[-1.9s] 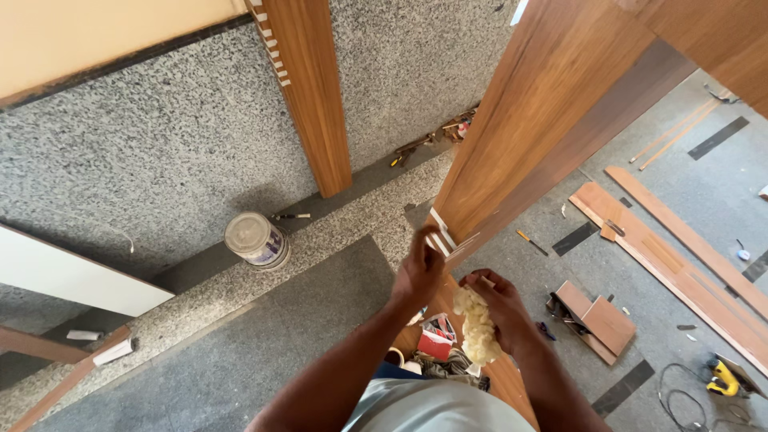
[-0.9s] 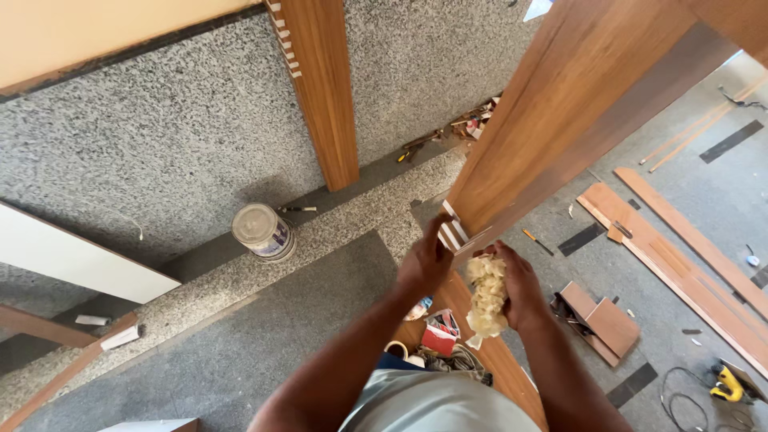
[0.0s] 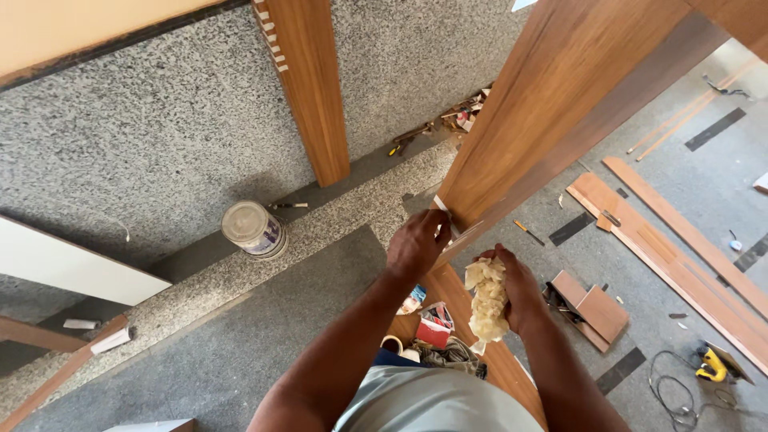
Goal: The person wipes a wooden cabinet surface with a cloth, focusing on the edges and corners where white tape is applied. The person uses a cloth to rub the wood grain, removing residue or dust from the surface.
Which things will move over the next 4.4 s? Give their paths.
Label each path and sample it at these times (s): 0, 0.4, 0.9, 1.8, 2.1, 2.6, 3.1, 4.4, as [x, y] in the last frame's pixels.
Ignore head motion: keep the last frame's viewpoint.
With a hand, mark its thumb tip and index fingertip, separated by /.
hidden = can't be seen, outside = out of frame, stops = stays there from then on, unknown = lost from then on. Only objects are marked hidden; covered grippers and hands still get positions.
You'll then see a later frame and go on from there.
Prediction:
crumpled wad of masking tape: [486, 300] [485, 301] [472, 309] [482, 311] [480, 309] [483, 313] [483, 321] [493, 348]
strip of white masking tape: [443, 208] [443, 205] [427, 198] hidden hidden hidden hidden hidden
left hand: [447, 224]/[445, 219] [449, 224]/[446, 219] [398, 193]/[392, 195] [408, 215]/[412, 228] [431, 236]/[433, 223] [447, 226]/[444, 218] [427, 265]/[432, 259] [432, 240]/[441, 237]
right hand: [500, 245]/[485, 258] [495, 248]/[481, 261] [476, 255]/[464, 265] [482, 262]/[468, 265] [480, 260]/[467, 266] [483, 258]/[466, 265] [469, 270]/[463, 270] [480, 305]/[468, 290]

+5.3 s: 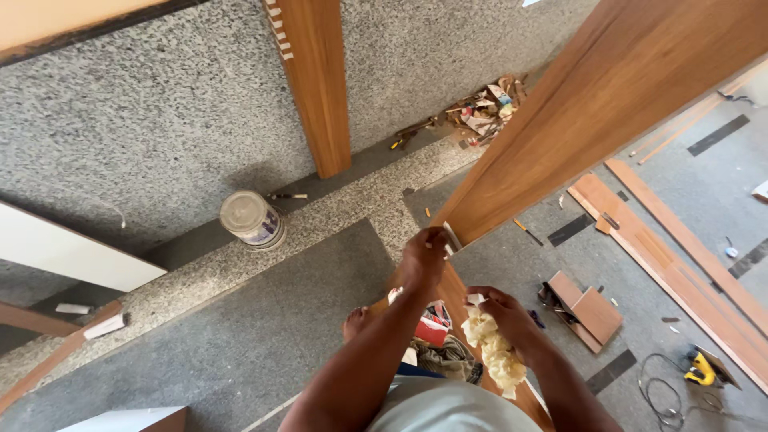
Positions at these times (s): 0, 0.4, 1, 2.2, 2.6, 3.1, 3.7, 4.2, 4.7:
crumpled wad of masking tape: [493, 348] [493, 338] [486, 320] [522, 349] [494, 332] [492, 335] [498, 341] [491, 343] [487, 345]
left hand: [440, 236]/[442, 233] [444, 233]/[444, 227] [455, 260]/[452, 257] [445, 247]/[454, 236] [453, 234]/[448, 226] [463, 304]/[460, 297] [442, 269]/[442, 269] [426, 245]/[429, 228] [432, 244]/[427, 233]
right hand: [482, 301]/[468, 293] [479, 294]/[465, 292] [491, 265]/[473, 272] [532, 308]/[531, 286] [489, 285]/[474, 275] [459, 278]/[453, 287] [482, 284]/[479, 305] [475, 289]/[475, 310] [471, 291]/[471, 312]

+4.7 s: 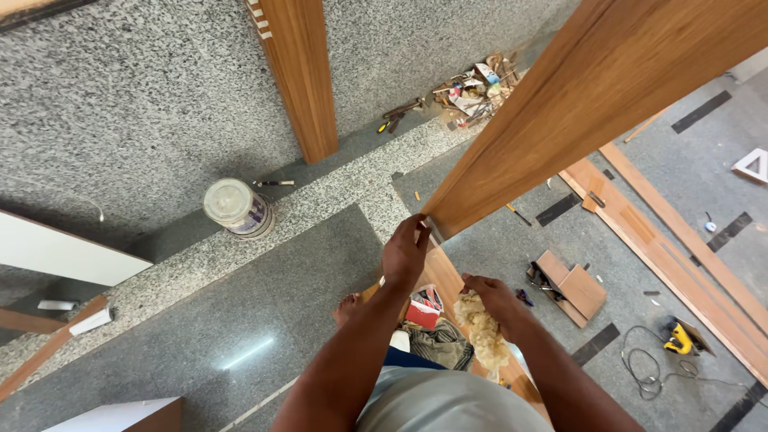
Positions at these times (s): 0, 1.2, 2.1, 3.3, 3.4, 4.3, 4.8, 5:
crumpled wad of masking tape: [481, 331] [515, 319] [472, 316] [504, 329] [509, 335] [505, 343] [473, 313] [477, 319]
left hand: [426, 230]/[421, 219] [429, 251]/[432, 233] [446, 275]/[440, 264] [419, 247]/[416, 253] [417, 239]/[414, 240] [423, 236]/[420, 237] [378, 224]/[371, 227] [388, 233]/[385, 233]
right hand: [465, 277]/[465, 298] [511, 273]/[513, 276] [456, 263]/[451, 266] [507, 283]/[490, 293] [511, 288]/[496, 299] [509, 302]/[498, 283] [462, 270]/[449, 251] [455, 274]/[448, 245]

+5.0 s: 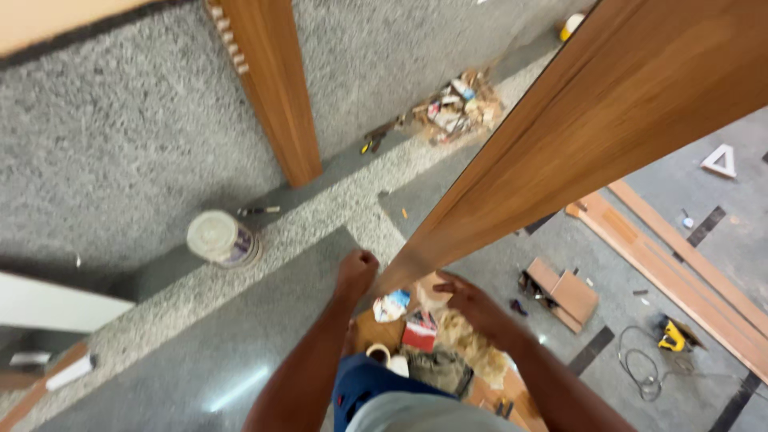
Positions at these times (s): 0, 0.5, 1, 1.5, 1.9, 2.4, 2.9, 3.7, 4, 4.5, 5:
crumpled wad of masking tape: [472, 344] [459, 282] [498, 292] [586, 313] outside outside hidden hidden hidden hidden hidden
left hand: [374, 259]/[371, 259] [408, 257]/[419, 250] [480, 203]/[490, 192] [543, 196]/[547, 166] [734, 200]/[711, 99] unknown
right hand: [446, 300]/[435, 269] [459, 254]/[455, 255] [558, 213]/[548, 196] [697, 261]/[676, 229] outside/[729, 274] outside unknown

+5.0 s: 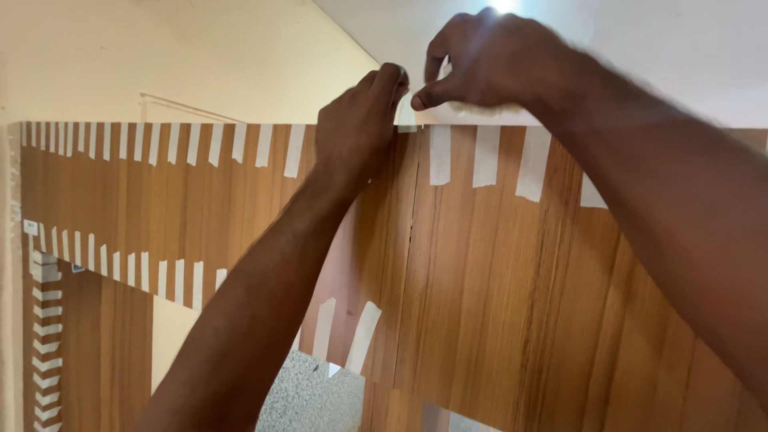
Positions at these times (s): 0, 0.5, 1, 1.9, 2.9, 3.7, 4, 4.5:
crumpled wad of masking tape: [482, 107] [493, 110] [517, 85] [534, 104] [534, 59] [558, 109] [557, 97] [586, 59]
strip of white masking tape: [406, 112] [427, 85] [463, 26] hidden hidden hidden hidden hidden
strip of white masking tape: [439, 156] [439, 156] [439, 156] [460, 128] hidden hidden hidden hidden
strip of white masking tape: [486, 156] [486, 156] [486, 156] [486, 156] [486, 156] [474, 98] [489, 70] hidden
left hand: [398, 95]/[395, 87] [422, 52]/[414, 45] [435, 181]/[426, 172] [437, 141]/[433, 132] [457, 185]/[442, 186] [444, 78]/[433, 68] [467, 51]/[458, 35] [499, 168]/[484, 173]
right hand: [425, 112]/[444, 92] [432, 110]/[444, 112] [473, 60]/[460, 30] [466, 97]/[475, 79] [503, 17]/[524, 34] [491, 111]/[472, 81] [502, 98]/[490, 89] [540, 39]/[539, 35]

